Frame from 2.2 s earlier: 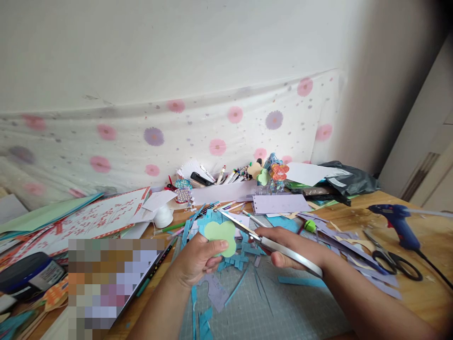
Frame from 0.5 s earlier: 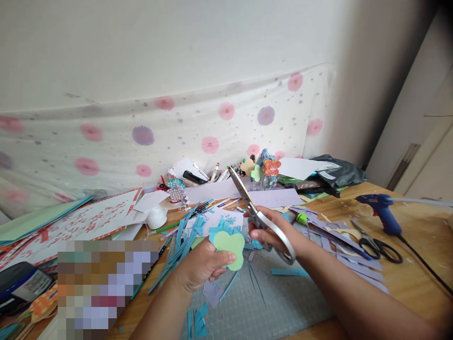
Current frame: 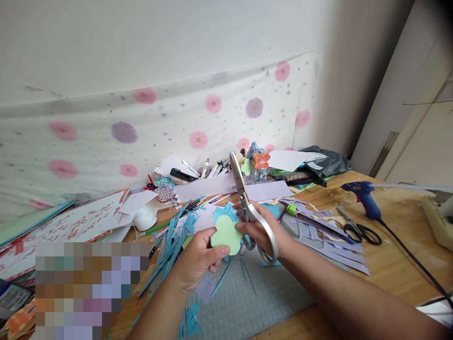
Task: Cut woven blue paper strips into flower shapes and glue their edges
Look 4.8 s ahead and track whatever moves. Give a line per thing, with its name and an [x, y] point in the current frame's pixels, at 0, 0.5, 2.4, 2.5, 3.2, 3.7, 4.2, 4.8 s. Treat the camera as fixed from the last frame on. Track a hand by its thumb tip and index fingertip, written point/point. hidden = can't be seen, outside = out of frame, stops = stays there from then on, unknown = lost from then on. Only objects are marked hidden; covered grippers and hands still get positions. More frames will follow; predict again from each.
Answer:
large silver scissors: [248, 209] [256, 203] [251, 212] [252, 212] [248, 214] [245, 217] [241, 220] [229, 240]
green paper flower template: [226, 235] [229, 223] [228, 221] [227, 222] [221, 230] [218, 229] [207, 225] [183, 223]
woven blue paper piece: [225, 217] [233, 208] [231, 207] [231, 207] [225, 212] [223, 214] [211, 210] [185, 206]
left hand: [232, 246]/[228, 243] [226, 234]/[226, 244] [221, 227]/[228, 234] [222, 226]/[227, 235] [230, 230]/[231, 231] [228, 230]/[226, 237] [215, 226]/[214, 240] [194, 220]/[193, 233]
right hand: [237, 228]/[235, 210] [242, 216]/[243, 203] [237, 218]/[237, 221] [237, 218]/[239, 215] [234, 226]/[237, 211] [227, 231]/[235, 221] [225, 237]/[228, 221] [223, 250]/[216, 245]

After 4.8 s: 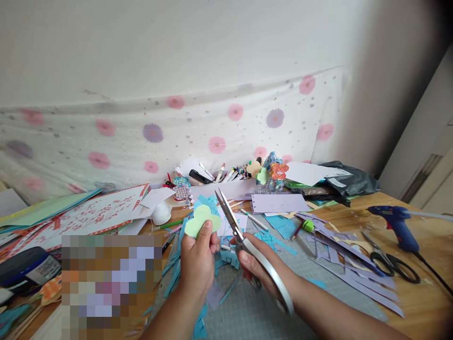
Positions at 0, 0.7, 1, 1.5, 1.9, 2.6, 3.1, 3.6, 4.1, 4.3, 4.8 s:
large silver scissors: [246, 246] [244, 250] [245, 250] [248, 249] [248, 248] [253, 246] [248, 253] [244, 256] stops
woven blue paper piece: [205, 206] [202, 204] [203, 202] [208, 202] [208, 202] [211, 204] [214, 212] [212, 216] stops
left hand: [213, 220]/[210, 233] [211, 219]/[206, 231] [212, 219]/[206, 231] [213, 218]/[205, 225] [212, 217]/[203, 226] [212, 220]/[200, 229] [212, 226]/[200, 242] [210, 230]/[200, 247] [211, 231]/[200, 245] [211, 230]/[200, 245] [211, 228]/[203, 242]
right hand: [241, 254]/[231, 248] [238, 262]/[229, 256] [238, 263]/[231, 257] [243, 261]/[237, 259] [243, 259]/[234, 259] [260, 269]/[243, 254] [262, 269]/[235, 265] [256, 274]/[239, 270] [248, 269]/[230, 268] [248, 271]/[230, 270] [250, 273]/[233, 267]

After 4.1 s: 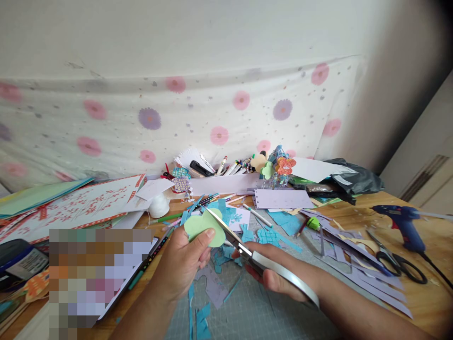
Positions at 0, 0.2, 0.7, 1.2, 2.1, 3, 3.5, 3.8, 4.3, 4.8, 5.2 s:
large silver scissors: [255, 258] [255, 257] [253, 256] [245, 260] [246, 261] [254, 247] [256, 246] [257, 245] [260, 244] [260, 247] [260, 236]
woven blue paper piece: [219, 212] [219, 210] [217, 209] [208, 209] [208, 208] [216, 208] [217, 208] [217, 209] [209, 214] [205, 215] [205, 218]
left hand: [219, 228]/[206, 243] [218, 227]/[206, 243] [219, 225]/[208, 239] [216, 227]/[213, 247] [217, 225]/[211, 245] [223, 226]/[214, 241] [225, 227]/[215, 243] [224, 228]/[214, 238] [219, 230]/[212, 235] [211, 234]/[203, 238] [213, 236]/[207, 237]
right hand: [266, 275]/[238, 269] [266, 277]/[239, 271] [266, 278]/[242, 268] [254, 286]/[225, 267] [243, 285]/[223, 264] [261, 267]/[239, 258] [264, 265]/[246, 261] [264, 264]/[244, 258] [266, 264]/[250, 258] [268, 271]/[258, 262] [266, 252]/[254, 247]

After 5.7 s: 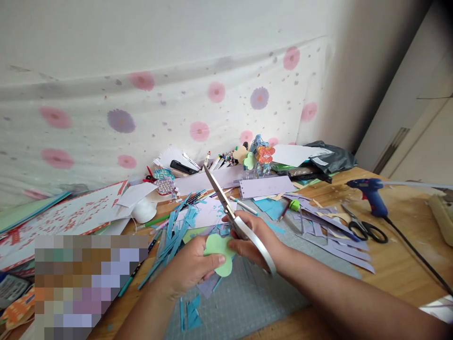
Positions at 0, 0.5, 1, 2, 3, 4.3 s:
large silver scissors: [237, 222] [247, 212] [225, 242] [226, 243] [226, 242] [228, 239]
green paper flower template: [219, 254] [218, 233] [174, 220] [179, 221] stops
woven blue paper piece: [203, 219] [222, 220] [175, 208] stops
left hand: [227, 254]/[219, 254] [231, 238]/[234, 247] [186, 220]/[191, 231] [191, 222]/[198, 236] [188, 222]/[196, 235] [191, 224]/[195, 236]
right hand: [232, 245]/[223, 224] [232, 234]/[231, 214] [227, 258]/[223, 258] [231, 256]/[218, 255] [234, 258]/[229, 259] [237, 255]/[226, 250]

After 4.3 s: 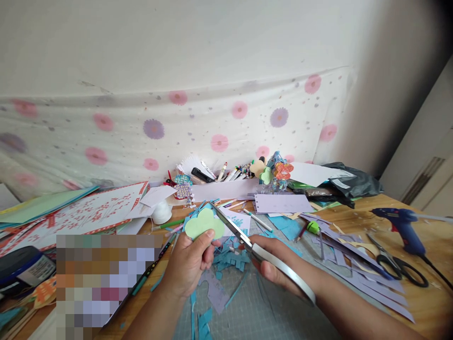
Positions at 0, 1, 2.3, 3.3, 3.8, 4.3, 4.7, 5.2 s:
large silver scissors: [255, 249] [269, 228] [267, 251] [281, 273] stops
green paper flower template: [205, 226] [220, 235] [229, 234] [256, 268] stops
woven blue paper piece: [200, 213] [220, 222] [226, 219] [242, 243] [240, 246] [242, 249] [242, 246] [245, 243]
left hand: [215, 230]/[216, 243] [229, 238]/[230, 257] [226, 230]/[222, 237] [234, 240]/[232, 222] [230, 239]/[232, 228] [234, 242]/[237, 233] [234, 238]/[234, 231] [236, 240]/[235, 248]
right hand: [264, 268]/[246, 262] [260, 238]/[250, 229] [263, 252]/[255, 234] [251, 240]/[254, 243] [248, 245]/[252, 247] [249, 244]/[252, 248] [252, 242]/[243, 225] [254, 236]/[243, 224]

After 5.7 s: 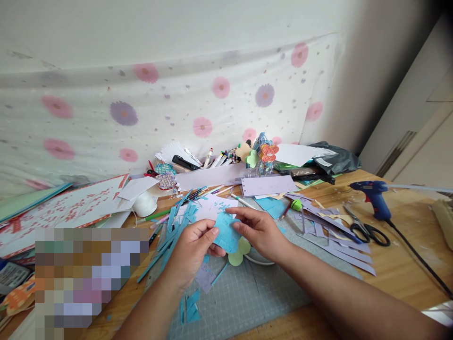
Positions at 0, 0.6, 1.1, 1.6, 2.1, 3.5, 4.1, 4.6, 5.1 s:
woven blue paper piece: [226, 232] [227, 236] [228, 235] [228, 236] [230, 232] [229, 223] [232, 233] [235, 234] [229, 228]
left hand: [221, 227]/[224, 232] [221, 224]/[223, 235] [223, 226]/[222, 238] [223, 226]/[225, 236] [221, 224]/[223, 233] [218, 222]/[214, 227] [225, 231]/[225, 219] [230, 236]/[230, 222] [229, 230]/[229, 230]
right hand: [233, 224]/[223, 213] [234, 225]/[222, 217] [235, 223]/[222, 216] [235, 225]/[220, 220] [237, 219]/[225, 214] [240, 209]/[233, 200] [234, 220]/[230, 213] [238, 213]/[238, 219] [238, 214]/[235, 207]

